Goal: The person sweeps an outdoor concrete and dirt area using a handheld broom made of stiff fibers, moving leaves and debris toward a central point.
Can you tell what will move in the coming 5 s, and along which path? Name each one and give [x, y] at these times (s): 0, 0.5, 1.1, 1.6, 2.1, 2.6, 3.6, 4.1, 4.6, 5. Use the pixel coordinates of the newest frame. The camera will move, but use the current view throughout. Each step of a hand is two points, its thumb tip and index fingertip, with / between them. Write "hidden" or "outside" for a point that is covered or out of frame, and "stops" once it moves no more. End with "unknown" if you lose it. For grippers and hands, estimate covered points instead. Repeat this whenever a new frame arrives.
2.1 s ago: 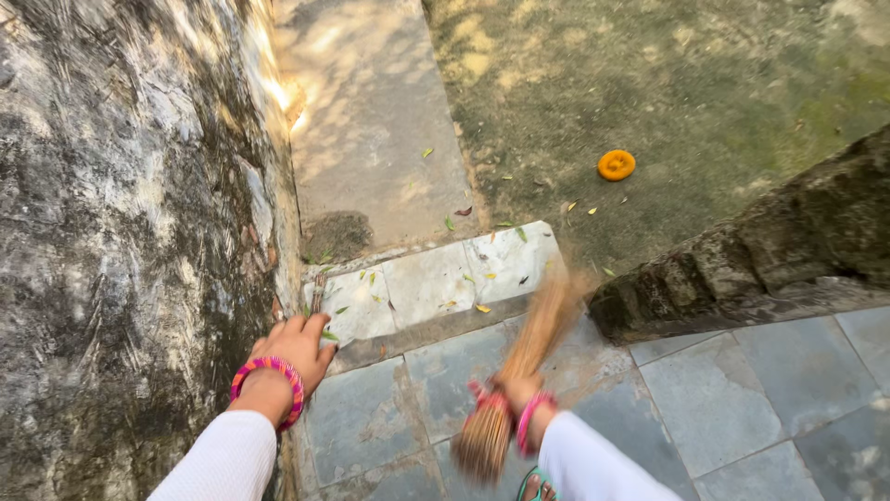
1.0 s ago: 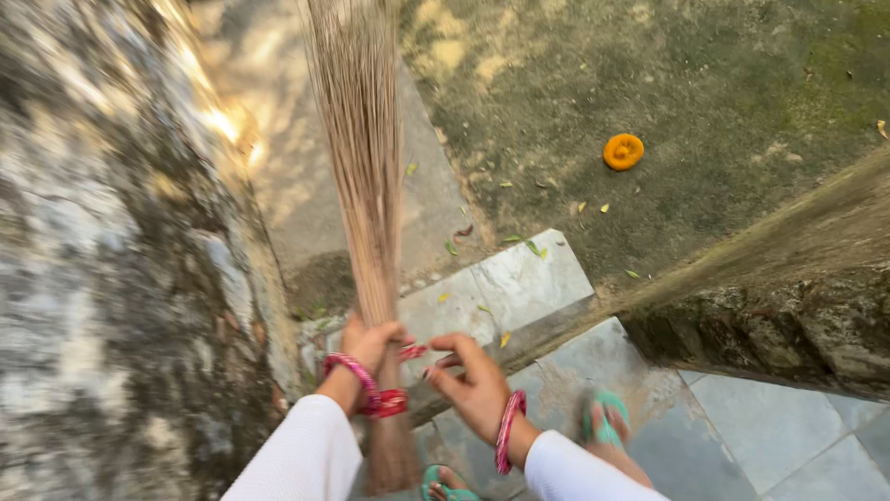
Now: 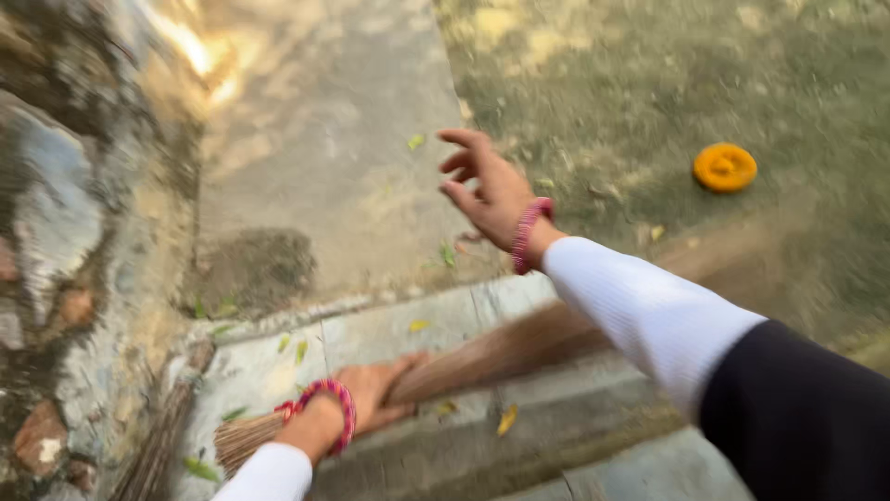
stick broom with red cloth tie: [501, 355] [360, 303] [383, 469] [318, 288] [318, 290] [401, 193] [465, 254] [525, 261] [526, 407] [519, 304]
thin dark stick broom with grey tie: [164, 429] [164, 429] [164, 429] [164, 429] [164, 429] [164, 429] [164, 429] [164, 429] outside [124, 481]
left hand: [408, 417]/[420, 358] [321, 356]/[310, 309] outside/[288, 447] [239, 397]/[227, 361] [285, 377]/[264, 361] [466, 294]/[434, 268] outside [90, 451]/[73, 426] outside outside
right hand: [447, 189]/[446, 136] [553, 241]/[544, 184] [511, 240]/[504, 195] [545, 207]/[539, 167] [561, 241]/[551, 204] [468, 313]/[469, 270] [596, 300]/[604, 265] [637, 319]/[646, 287] [675, 377]/[654, 339] [659, 347]/[659, 306]

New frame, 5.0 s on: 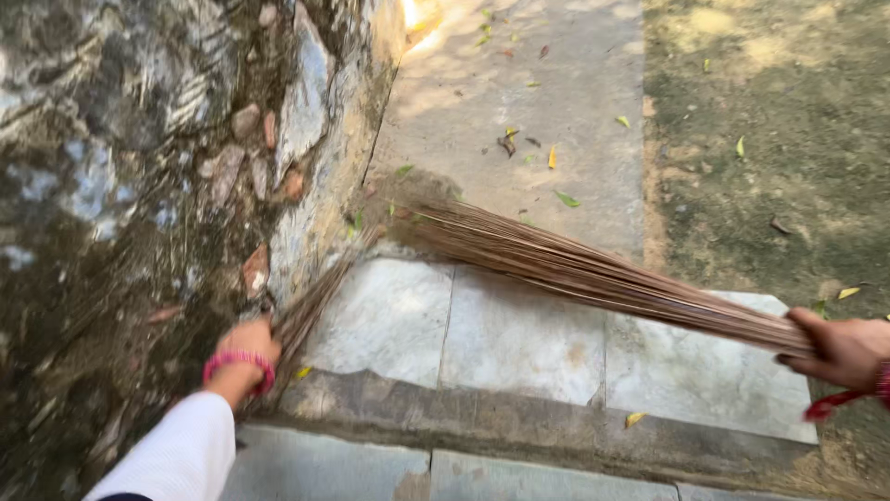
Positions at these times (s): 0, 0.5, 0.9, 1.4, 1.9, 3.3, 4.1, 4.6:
stick broom with red cloth tie: [640, 289] [583, 387] [636, 282] [556, 357] [696, 254] [651, 238] [592, 216] [731, 242]
thin dark stick broom with grey tie: [296, 323] [273, 237] [268, 167] [275, 150] [337, 303] stops
left hand: [273, 338]/[270, 330] [260, 267]/[238, 242] [252, 228]/[227, 205] [260, 209]/[231, 183] [308, 285]/[278, 259] [334, 154]/[330, 147] [355, 83]/[357, 78] [462, 121]/[459, 119]
right hand: [780, 361]/[790, 326] [679, 390]/[676, 366] [760, 353]/[774, 313] [664, 355]/[657, 320] [790, 340]/[820, 321] [701, 286]/[719, 265] [631, 271]/[648, 250] [743, 314]/[778, 316]

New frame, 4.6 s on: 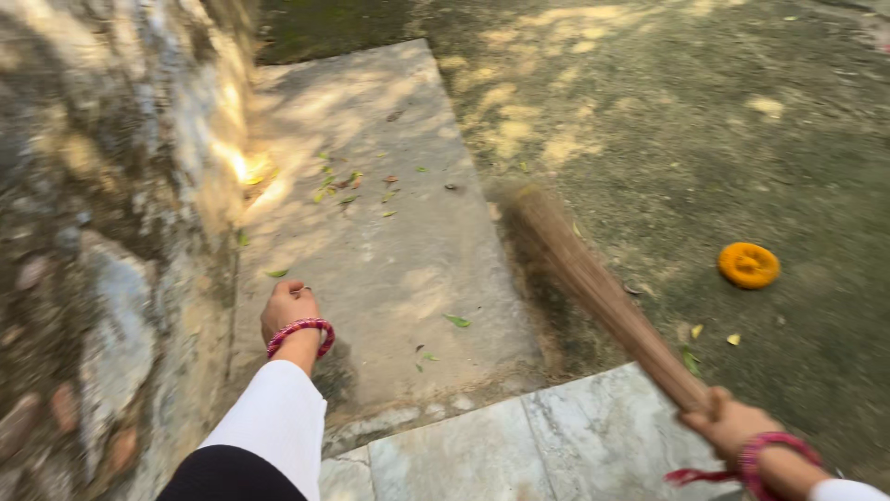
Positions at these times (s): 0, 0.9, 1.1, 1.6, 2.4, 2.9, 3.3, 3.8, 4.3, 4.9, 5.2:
stick broom with red cloth tie: [633, 331] [632, 321] [592, 295] [505, 300] [438, 323] [395, 431] [444, 280] [508, 338] [591, 339] [609, 293] [700, 370]
round orange knitted pad: [748, 264] [748, 264] [748, 264] [748, 264] [748, 264] [748, 264] [748, 264] [748, 264] [748, 264] [773, 178] [722, 124]
left hand: [302, 290]/[298, 286] [464, 270]/[475, 265] [593, 317]/[567, 303] [453, 367]/[456, 317] [377, 377]/[383, 336] [306, 409]/[342, 379] [377, 332]/[384, 289] [479, 373]/[478, 338] [560, 361]/[563, 321] [586, 336]/[575, 302] [625, 365]/[631, 351]
right hand: [679, 417]/[709, 401] [646, 360]/[655, 372] [631, 335]/[619, 342] [642, 315]/[637, 309] [659, 296]/[653, 283] [655, 296]/[649, 280] [671, 268]/[665, 254] [800, 220]/[788, 199] [786, 156]/[780, 134] [736, 249]/[729, 236] [689, 217]/[683, 207]

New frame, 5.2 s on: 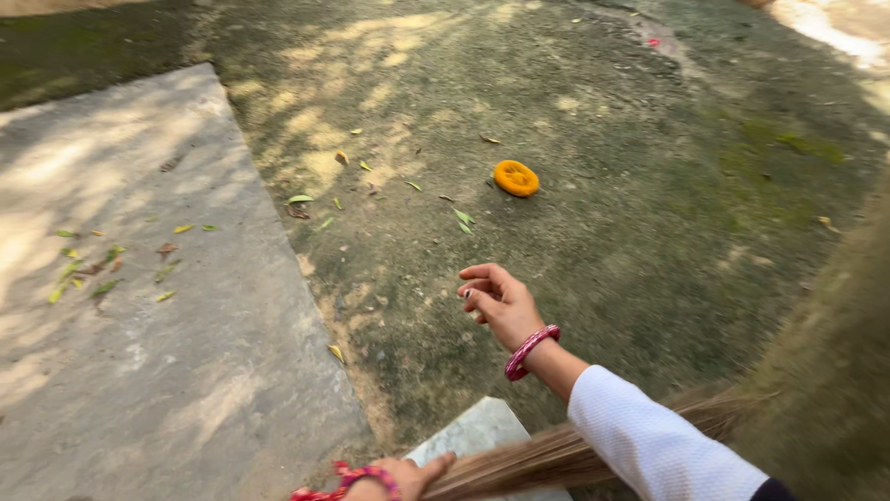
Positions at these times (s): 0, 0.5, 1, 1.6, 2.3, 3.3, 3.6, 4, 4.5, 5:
stick broom with red cloth tie: [515, 466] [328, 280] [307, 310] [407, 369] [415, 369] [346, 357] [362, 345] outside [362, 310] [150, 394]
left hand: [430, 481]/[441, 451] [330, 348]/[286, 327] [36, 309]/[32, 300] outside outside outside outside outside outside [93, 285]/[67, 265]
right hand: [470, 293]/[463, 278] [422, 321]/[420, 300] [331, 396]/[349, 351] [434, 431]/[447, 411] [423, 423]/[461, 401] [342, 401]/[359, 405] [334, 400]/[364, 385] outside [331, 342]/[352, 350] [174, 445]/[215, 386]

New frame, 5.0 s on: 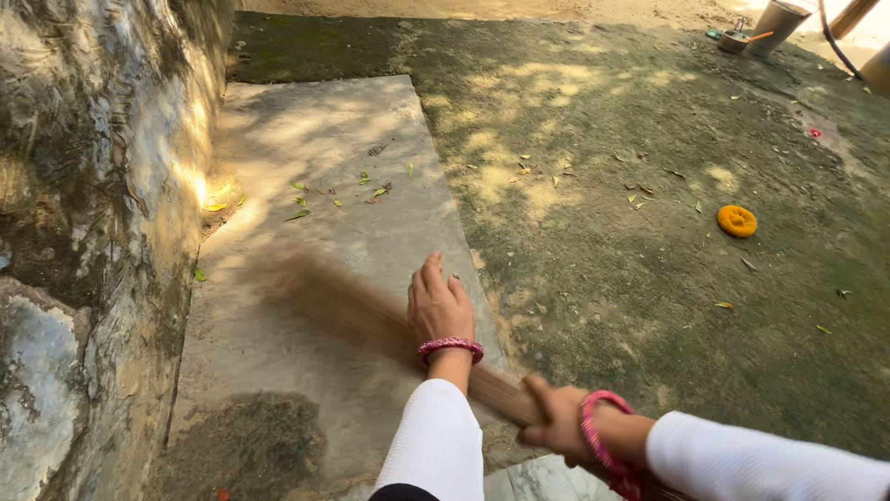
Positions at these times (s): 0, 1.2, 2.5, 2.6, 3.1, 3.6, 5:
stick broom with red cloth tie: [480, 383] [336, 413] [304, 301] [368, 276] [380, 233] [414, 210] [566, 137]
left hand: [451, 276]/[435, 255] [389, 331]/[366, 308] [256, 267]/[235, 231] [244, 266]/[224, 230] [261, 204]/[230, 182] [216, 154]/[178, 130] [360, 169]/[339, 159]
right hand: [521, 438]/[529, 389] [429, 486]/[437, 447] [342, 368]/[361, 332] [381, 318]/[400, 299] [408, 292]/[420, 266] [416, 247]/[428, 245] [552, 160]/[566, 156]

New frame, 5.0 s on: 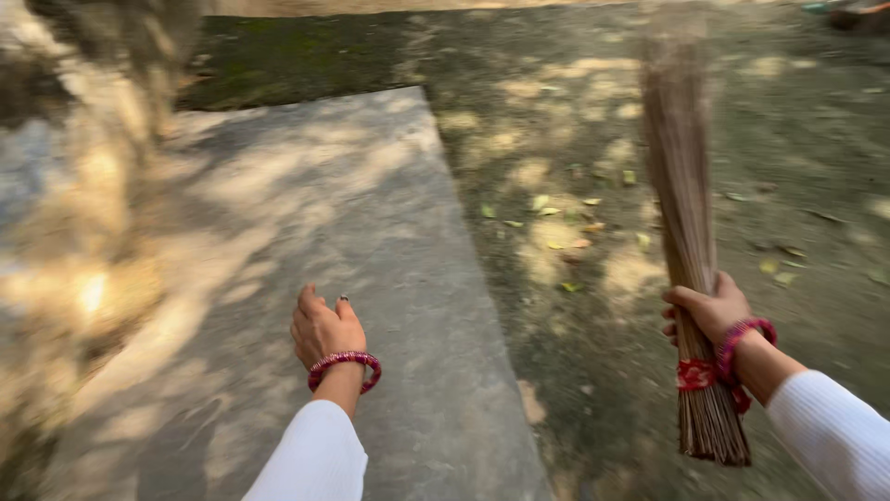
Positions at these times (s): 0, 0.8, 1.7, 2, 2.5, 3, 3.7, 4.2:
stick broom with red cloth tie: [691, 250] [561, 443] [763, 401] [602, 496] [795, 407] [804, 341] [624, 385] [816, 368]
left hand: [339, 300]/[306, 284] [550, 212]/[558, 178] [552, 236]/[550, 195] [584, 252]/[596, 208] [585, 210]/[589, 167] [568, 204]/[530, 191] [674, 215]/[663, 183] [682, 216]/[679, 187]
right hand: [666, 291]/[688, 279] outside outside/[845, 494] outside/[675, 484] [786, 435]/[794, 450] [782, 373]/[771, 383] [686, 461]/[687, 423] [801, 376]/[805, 398]

